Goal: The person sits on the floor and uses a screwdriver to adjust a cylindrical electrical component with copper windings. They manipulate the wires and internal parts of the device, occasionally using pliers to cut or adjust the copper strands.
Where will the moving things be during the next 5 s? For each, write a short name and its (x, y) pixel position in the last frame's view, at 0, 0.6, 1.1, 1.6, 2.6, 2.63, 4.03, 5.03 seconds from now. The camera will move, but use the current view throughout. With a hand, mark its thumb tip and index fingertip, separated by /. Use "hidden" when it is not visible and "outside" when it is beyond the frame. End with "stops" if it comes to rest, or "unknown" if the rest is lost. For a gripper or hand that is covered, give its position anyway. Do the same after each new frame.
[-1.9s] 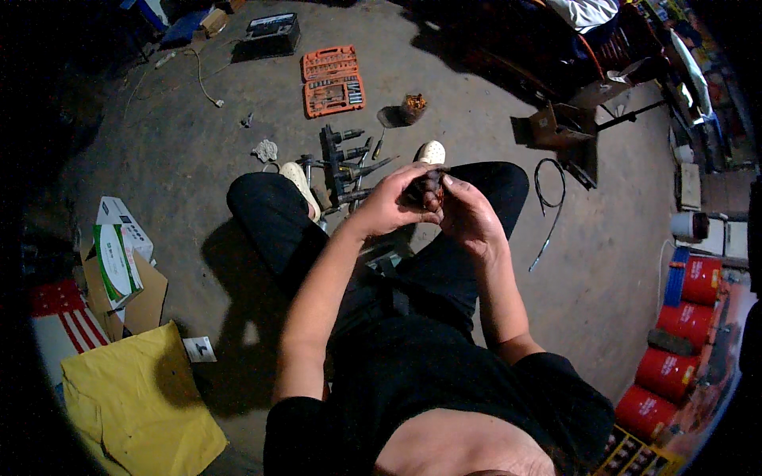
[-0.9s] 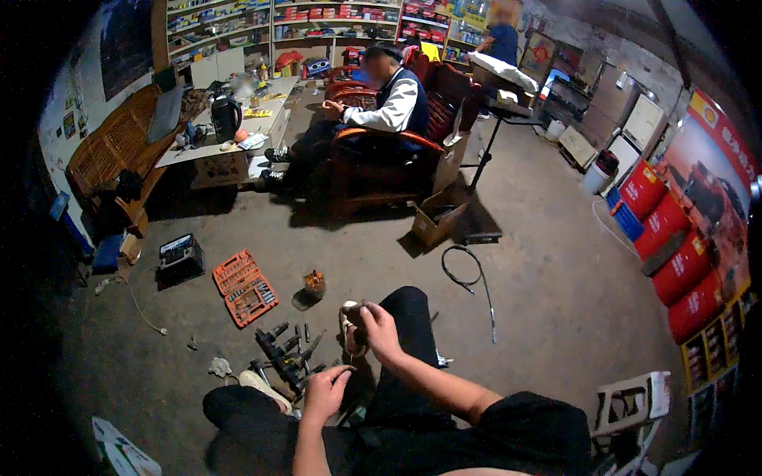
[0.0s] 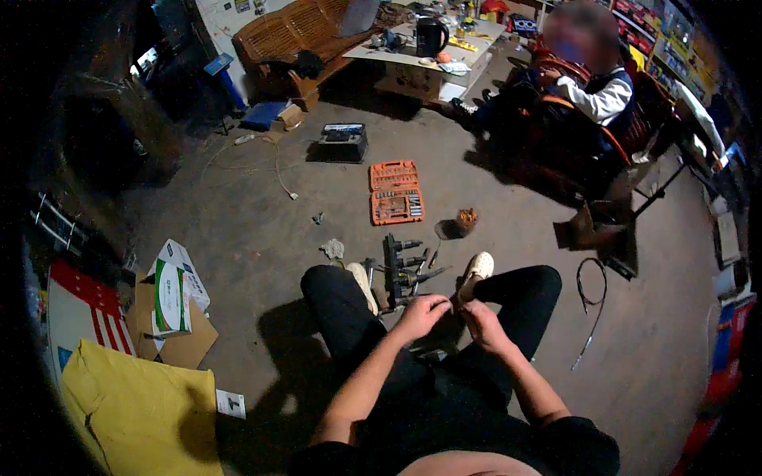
cylindrical motor armature with shaft: (438, 308) (452, 314) (444, 293) (444, 314) (453, 283) (452, 283) (450, 290) (486, 305)
coil of copper wire: hidden hidden hidden hidden (487, 264) (487, 265) (474, 278) (517, 270)
left hand: (447, 306)/(447, 305) (459, 313)/(459, 309) (451, 291)/(451, 299) (452, 310)/(454, 316) (472, 288)/(465, 274) (469, 287)/(463, 275) (464, 290)/(465, 277) (494, 311)/(492, 300)
right hand: (464, 316)/(462, 309) (489, 273)/(484, 270) (465, 309)/(458, 317) (520, 266)/(515, 261) (500, 267)/(485, 256) (500, 267)/(484, 256) (481, 276)/(471, 273) (530, 272)/(514, 268)

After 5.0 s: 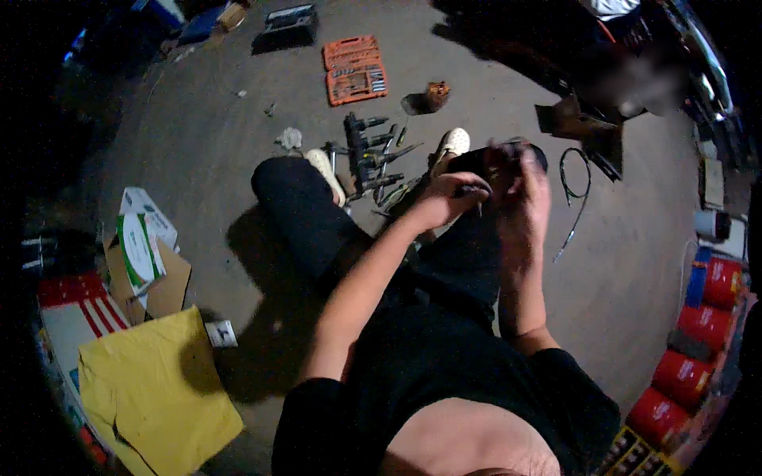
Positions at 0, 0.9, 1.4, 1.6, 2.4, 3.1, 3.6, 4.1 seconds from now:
cylindrical motor armature with shaft: (470, 190) (430, 192) (429, 199) (418, 188) (419, 190) (401, 195) (389, 171) (410, 190)
coil of copper wire: (512, 151) (467, 148) (481, 163) (440, 194) (462, 162) (478, 138) (486, 111) (428, 181)
left hand: (480, 198)/(477, 184) (438, 192)/(440, 192) (435, 205)/(439, 202) (426, 184)/(424, 191) (425, 197)/(424, 189) (407, 191)/(407, 189) (397, 168)/(400, 169) (412, 192)/(414, 187)
right hand: (529, 155)/(508, 148) (476, 159)/(472, 151) (479, 167)/(468, 160) (448, 205)/(441, 205) (437, 191)/(441, 196) (478, 151)/(488, 133) (498, 118)/(474, 104) (431, 180)/(429, 185)

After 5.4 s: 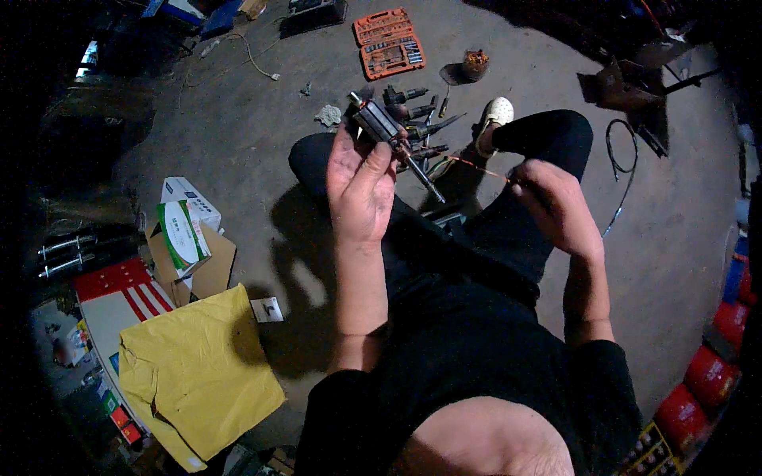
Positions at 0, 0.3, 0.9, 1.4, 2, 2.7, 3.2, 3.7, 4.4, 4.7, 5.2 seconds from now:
cylindrical motor armature with shaft: (381, 125) (399, 135) (414, 133) (431, 162) (420, 114) (422, 97) (421, 106) (417, 105) (390, 115) (391, 123) (406, 128)
coil of copper wire: (512, 180) (554, 222) (512, 104) (446, 141) (468, 118) (466, 82) (449, 83) (457, 73) (469, 119) (480, 130) (483, 127)
left hand: (386, 146)/(367, 103) (405, 166)/(373, 105) (425, 152)/(401, 106) (429, 147)/(435, 145) (420, 120)/(426, 124) (438, 102)/(432, 97) (436, 110)/(428, 97) (431, 106)/(425, 99) (399, 108)/(395, 112) (395, 110)/(395, 115) (430, 129)/(430, 130)
right hand: (518, 190)/(520, 182) (568, 231)/(544, 222) (536, 131)/(518, 99) (451, 143)/(442, 145) (483, 109)/(476, 109) (466, 81)/(460, 79) (452, 81)/(440, 80) (464, 70)/(451, 68) (479, 99)/(471, 110) (491, 116)/(478, 125) (492, 132)/(481, 122)

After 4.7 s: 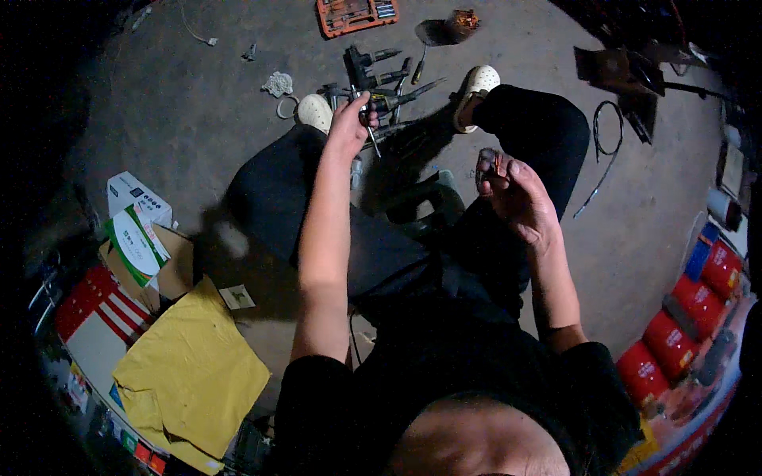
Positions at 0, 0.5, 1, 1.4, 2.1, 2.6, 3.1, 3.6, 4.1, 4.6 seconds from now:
cylindrical motor armature with shaft: (361, 111) (400, 176) (380, 186) (365, 181) (428, 223) (420, 231) (433, 249) (431, 259) (437, 291) (444, 321)
coil of copper wire: (494, 170) (508, 189) (502, 290) (485, 258) (526, 206) (463, 211) (508, 223) (514, 234) (555, 245) (498, 279)
left hand: (366, 94)/(366, 100) (435, 183)/(432, 176) (434, 183)/(428, 177) (404, 172)/(397, 175) (459, 222)/(451, 221) (453, 230)/(447, 221) (476, 252)/(461, 214) (476, 255)/(462, 227) (393, 285)/(470, 241) (393, 322)/(492, 262)
right hand: (513, 159)/(489, 157) (521, 207)/(503, 174) (518, 295)/(493, 291) (506, 251)/(479, 246) (540, 215)/(526, 194) (470, 235)/(467, 211) (504, 247)/(485, 206) (513, 256)/(488, 214) (560, 264)/(543, 233) (507, 294)/(490, 274)

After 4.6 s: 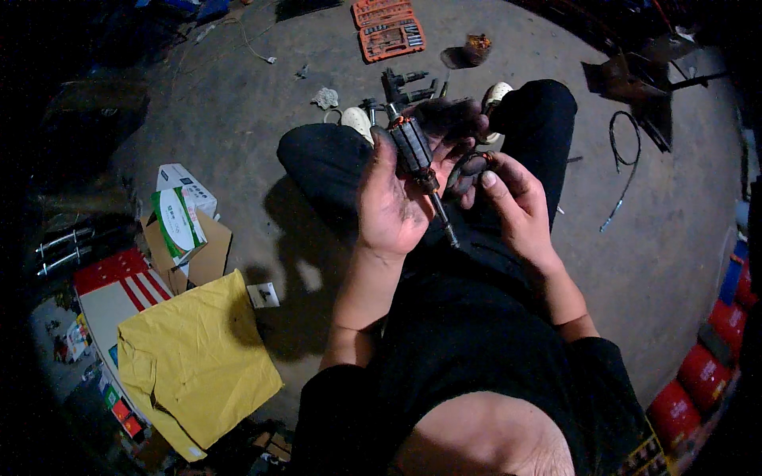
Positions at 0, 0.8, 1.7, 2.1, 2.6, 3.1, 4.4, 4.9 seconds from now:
cylindrical motor armature with shaft: (412, 150) (419, 158) (429, 152) (412, 145) (410, 145) (409, 145) (348, 45) (345, 47)
coil of copper wire: (476, 163) (488, 158) (465, 162) (447, 149) (451, 148) (448, 147) (376, 68) (372, 55)
left hand: (367, 128)/(442, 99) (389, 123)/(444, 142) (408, 126)/(444, 131) (392, 120)/(425, 130) (392, 124)/(425, 130) (391, 127)/(421, 128) (334, 39)/(354, 40) (347, 39)/(354, 48)
right hand: (486, 175)/(471, 163) (503, 167)/(473, 159) (472, 166)/(459, 160) (457, 157)/(441, 146) (452, 154)/(438, 150) (458, 148)/(450, 142) (443, 165)/(455, 166) (445, 166)/(459, 169)

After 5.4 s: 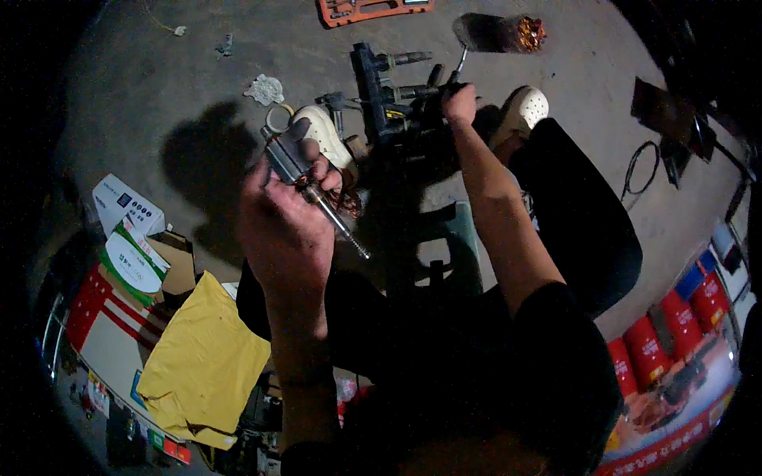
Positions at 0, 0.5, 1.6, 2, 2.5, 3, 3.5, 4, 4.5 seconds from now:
cylindrical motor armature with shaft: (289, 162) (287, 212) outside outside outside outside outside outside outside
coil of copper wire: (346, 200) (339, 275) outside outside outside outside outside outside outside
bent screwdriver with black and yellow handle: (456, 75) (482, 106) outside outside outside outside stops
left hand: (272, 157)/(305, 137) (233, 204)/(307, 177) outside outside outside outside outside outside outside
right hand: (445, 90)/(464, 90) (464, 116)/(462, 116) (447, 475)/(447, 468) outside outside outside/(444, 474) outside outside outside

